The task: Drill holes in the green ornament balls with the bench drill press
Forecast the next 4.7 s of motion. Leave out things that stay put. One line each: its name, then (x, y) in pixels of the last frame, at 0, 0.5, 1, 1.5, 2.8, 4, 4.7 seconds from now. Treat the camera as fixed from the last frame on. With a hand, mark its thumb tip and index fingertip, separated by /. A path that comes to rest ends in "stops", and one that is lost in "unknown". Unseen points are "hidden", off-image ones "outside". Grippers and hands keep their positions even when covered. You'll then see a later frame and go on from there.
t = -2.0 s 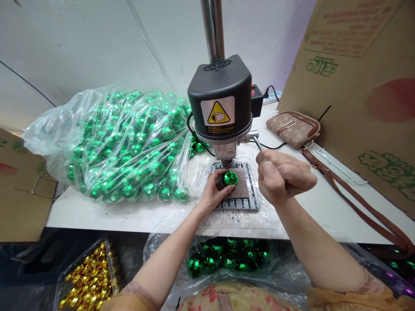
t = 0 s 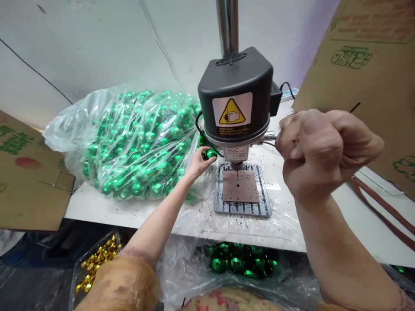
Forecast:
green faceted ornament ball: hidden (228, 177) (237, 179) (239, 180) (239, 181) hidden hidden
drill press lever with red knob: (283, 138) (290, 143) (292, 142) (288, 146) (283, 154) (285, 141) (285, 137)
right hand: (298, 115)/(315, 161) (302, 114)/(307, 157) (312, 114)/(307, 156) (302, 132)/(308, 171) (283, 163)/(301, 189) (306, 83)/(312, 132) (303, 90)/(303, 141)

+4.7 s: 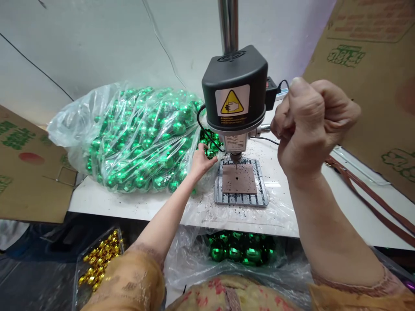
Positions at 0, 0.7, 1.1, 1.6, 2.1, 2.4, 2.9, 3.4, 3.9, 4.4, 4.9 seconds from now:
green faceted ornament ball: (211, 152) (232, 169) (237, 172) (238, 174) (239, 174) (238, 175) (238, 174) (235, 174) hidden hidden hidden
drill press lever with red knob: (278, 124) (283, 124) (286, 123) (284, 124) (279, 136) (278, 141) (277, 142) (279, 129) (279, 131) (276, 128) (278, 126)
left hand: (215, 158)/(210, 149) (234, 172)/(224, 166) (240, 178)/(233, 165) (243, 183)/(235, 167) (244, 182)/(236, 166) (244, 182)/(236, 166) (244, 182)/(236, 167) (242, 181)/(233, 167) (221, 256)/(235, 250) (207, 171)/(215, 168) (212, 155)/(207, 146)
right hand: (292, 82)/(293, 128) (295, 81)/(293, 130) (297, 84)/(295, 132) (295, 82)/(295, 132) (289, 121)/(295, 157) (279, 140)/(291, 165) (276, 149)/(296, 171) (286, 99)/(293, 142) (302, 83)/(303, 129) (292, 92)/(293, 136) (289, 95)/(296, 137)

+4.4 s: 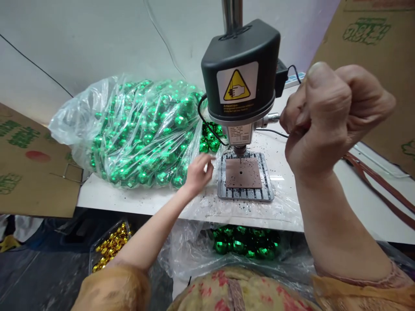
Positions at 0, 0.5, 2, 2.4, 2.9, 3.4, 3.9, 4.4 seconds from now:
green faceted ornament ball: hidden (206, 144) (242, 168) (242, 168) (242, 168) (241, 168) hidden hidden
drill press lever with red knob: (287, 115) (290, 113) (292, 119) (287, 128) (286, 132) (290, 118) (291, 119) (289, 114)
left hand: (210, 166)/(218, 163) (214, 149)/(209, 140) (248, 175)/(239, 160) (248, 175)/(240, 160) (248, 176)/(240, 160) (247, 174)/(238, 160) (224, 252)/(235, 243) (225, 235)/(225, 231)
right hand: (309, 70)/(307, 124) (306, 73)/(311, 125) (302, 104)/(308, 148) (295, 123)/(305, 156) (290, 136)/(303, 164) (299, 91)/(305, 139) (338, 44)/(324, 109) (310, 67)/(310, 122)

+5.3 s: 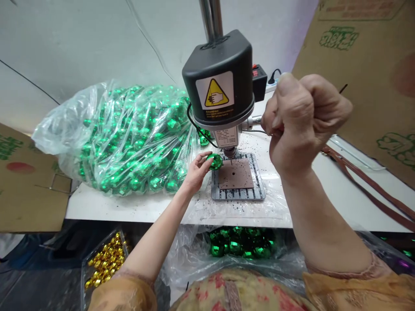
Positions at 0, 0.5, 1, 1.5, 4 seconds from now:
green faceted ornament ball: (216, 162) (229, 166) (235, 168) (234, 169) hidden
drill press lever with red knob: (269, 117) (273, 117) (271, 118) (269, 130) (266, 112)
left hand: (213, 157)/(212, 153) (233, 170)/(227, 160) (239, 176)/(231, 161) (240, 176)/(231, 161) unknown
right hand: (281, 79)/(279, 128) (281, 80)/(287, 130) (276, 86)/(291, 134) (275, 121)/(288, 154) (278, 63)/(285, 115)

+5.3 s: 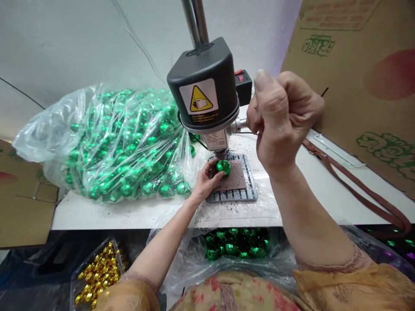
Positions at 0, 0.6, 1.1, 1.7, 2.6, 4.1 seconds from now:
green faceted ornament ball: (223, 168) (227, 171) (227, 171) (227, 171) (220, 182) hidden
drill press lever with red knob: (255, 116) (256, 121) (257, 132) (258, 136) (258, 105) (255, 69)
open clear bag with green balls: (233, 249) (233, 249) (233, 249) (233, 249) (233, 249) (241, 253)
left hand: (225, 171)/(219, 160) (232, 178)/(224, 165) (232, 178)/(224, 165) (232, 178)/(224, 164) (227, 192)/(215, 178) (201, 279)/(201, 284)
right hand: (259, 71)/(265, 122) (256, 86)/(269, 134) (259, 124)/(274, 154) (254, 141)/(272, 163) (253, 49)/(271, 90) unknown

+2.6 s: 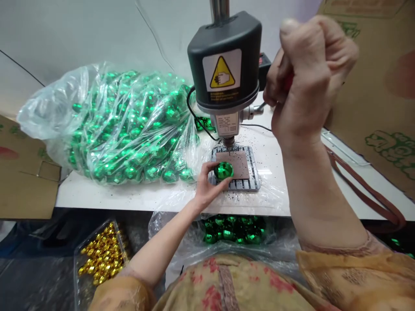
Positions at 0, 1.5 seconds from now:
drill press lever with red knob: (272, 93) (273, 54)
open clear bag with green balls: (230, 234) (238, 239)
left hand: (231, 181)/(220, 167) (198, 260)/(198, 264)

